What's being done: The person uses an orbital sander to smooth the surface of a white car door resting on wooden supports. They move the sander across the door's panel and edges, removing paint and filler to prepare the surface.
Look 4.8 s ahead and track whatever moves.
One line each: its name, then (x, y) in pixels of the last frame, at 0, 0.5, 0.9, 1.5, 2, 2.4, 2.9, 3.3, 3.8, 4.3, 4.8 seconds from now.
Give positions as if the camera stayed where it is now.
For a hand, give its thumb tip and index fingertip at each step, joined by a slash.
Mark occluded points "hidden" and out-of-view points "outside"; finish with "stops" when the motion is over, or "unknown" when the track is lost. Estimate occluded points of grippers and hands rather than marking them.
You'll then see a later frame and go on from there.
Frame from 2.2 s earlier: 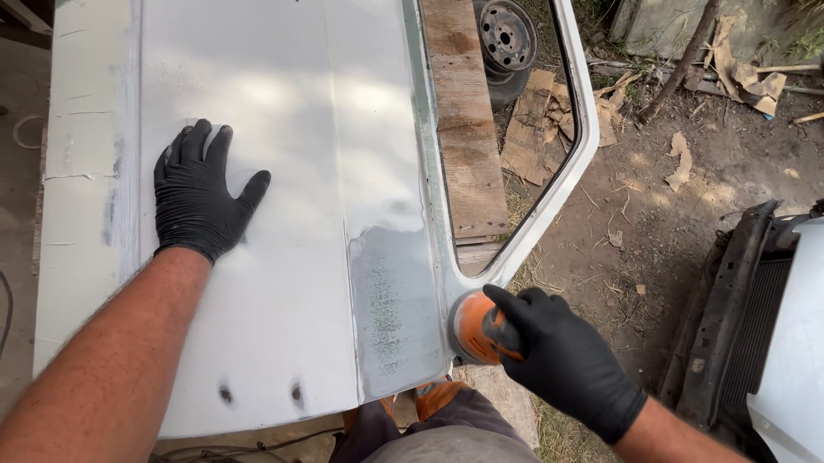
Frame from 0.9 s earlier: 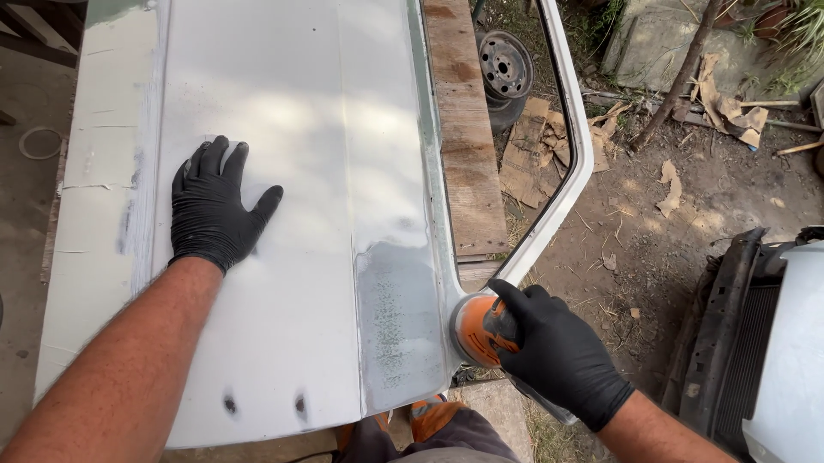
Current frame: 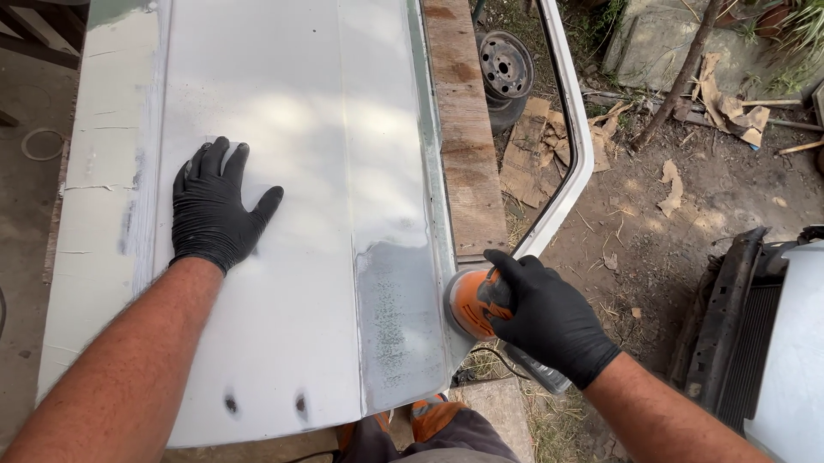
orange and gray orbital sander: (479, 304) (485, 348) (486, 291) (493, 346) (488, 349) (506, 319) (520, 297) (512, 319) (524, 308) (525, 297) (530, 295)
right hand: (496, 322)/(490, 255) (512, 379)/(493, 311) (512, 317)/(491, 246) (521, 380)/(502, 311) (516, 386)/(500, 309) (518, 334)/(512, 267) (533, 305)/(533, 233) (528, 333)/(524, 266) (527, 309)/(526, 239) (511, 283)/(509, 226) (507, 274)/(504, 222)

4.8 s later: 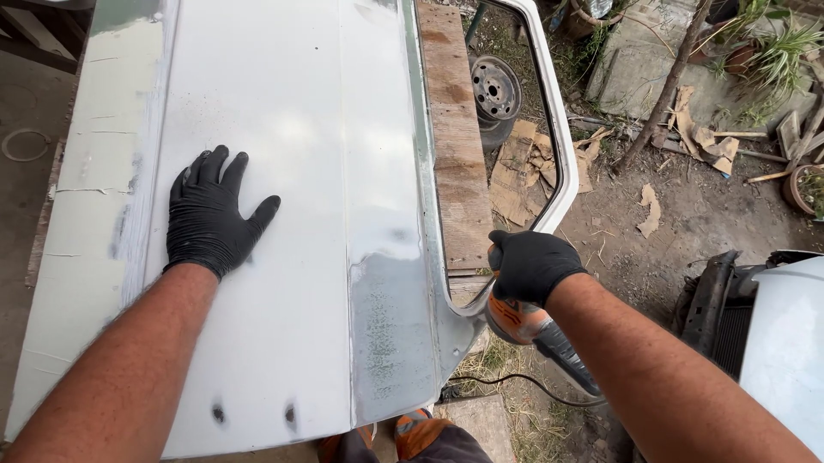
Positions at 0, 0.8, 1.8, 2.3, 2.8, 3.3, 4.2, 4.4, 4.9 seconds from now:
orange and gray orbital sander: (518, 313) (494, 345) (533, 307) (542, 299) (510, 352) (518, 349) (538, 309) (525, 329) (529, 306)
right hand: (496, 291)/(494, 241) (510, 369)/(505, 298) (546, 323)/(573, 262) (554, 314)/(589, 285) (526, 384)/(560, 328) (532, 379)/(560, 336) (550, 327)/(583, 276) (538, 362)/(567, 289) (537, 330)/(548, 263)

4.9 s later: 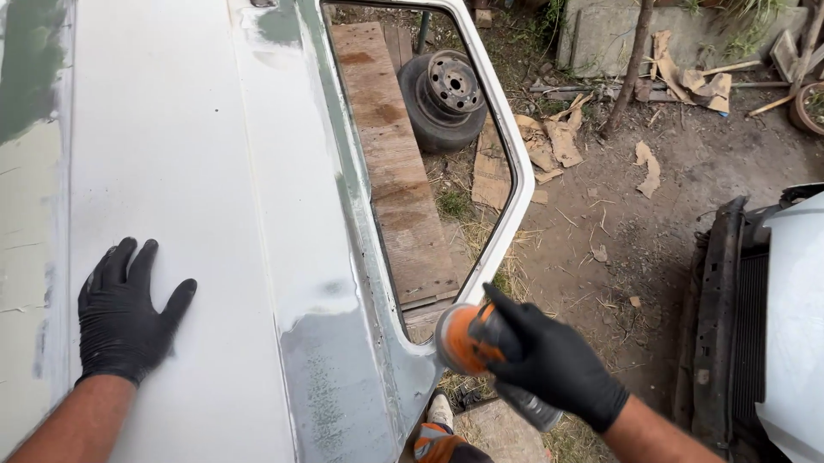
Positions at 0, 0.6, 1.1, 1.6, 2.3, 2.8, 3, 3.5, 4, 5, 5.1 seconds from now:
orange and gray orbital sander: (475, 340) (476, 323) (533, 241) (488, 310) (494, 321) (552, 231) (515, 305) (554, 214) (528, 285) (526, 232) (511, 256)
right hand: (487, 365)/(489, 288) (486, 341)/(495, 269) (544, 238)/(564, 186) (493, 319)/(501, 259) (509, 356)/(532, 282) (574, 236)/(588, 206) (534, 333)/(556, 276) (579, 209)/(595, 181) (553, 299)/(567, 270) (534, 226)/(556, 168) (519, 248)/(533, 187)

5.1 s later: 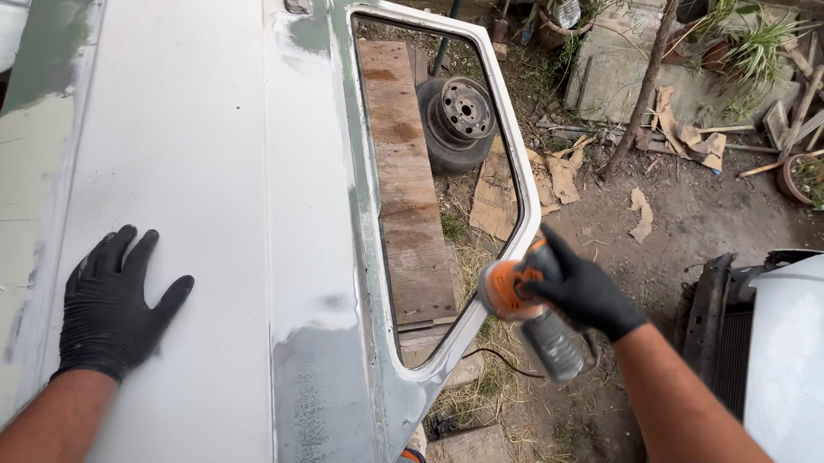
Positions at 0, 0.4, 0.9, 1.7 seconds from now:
orange and gray orbital sander: (515, 289) (499, 321) (478, 352) (523, 280)
right hand: (525, 282)/(544, 224) (510, 329)/(527, 261) (491, 367)/(501, 295) (534, 281)/(548, 221)

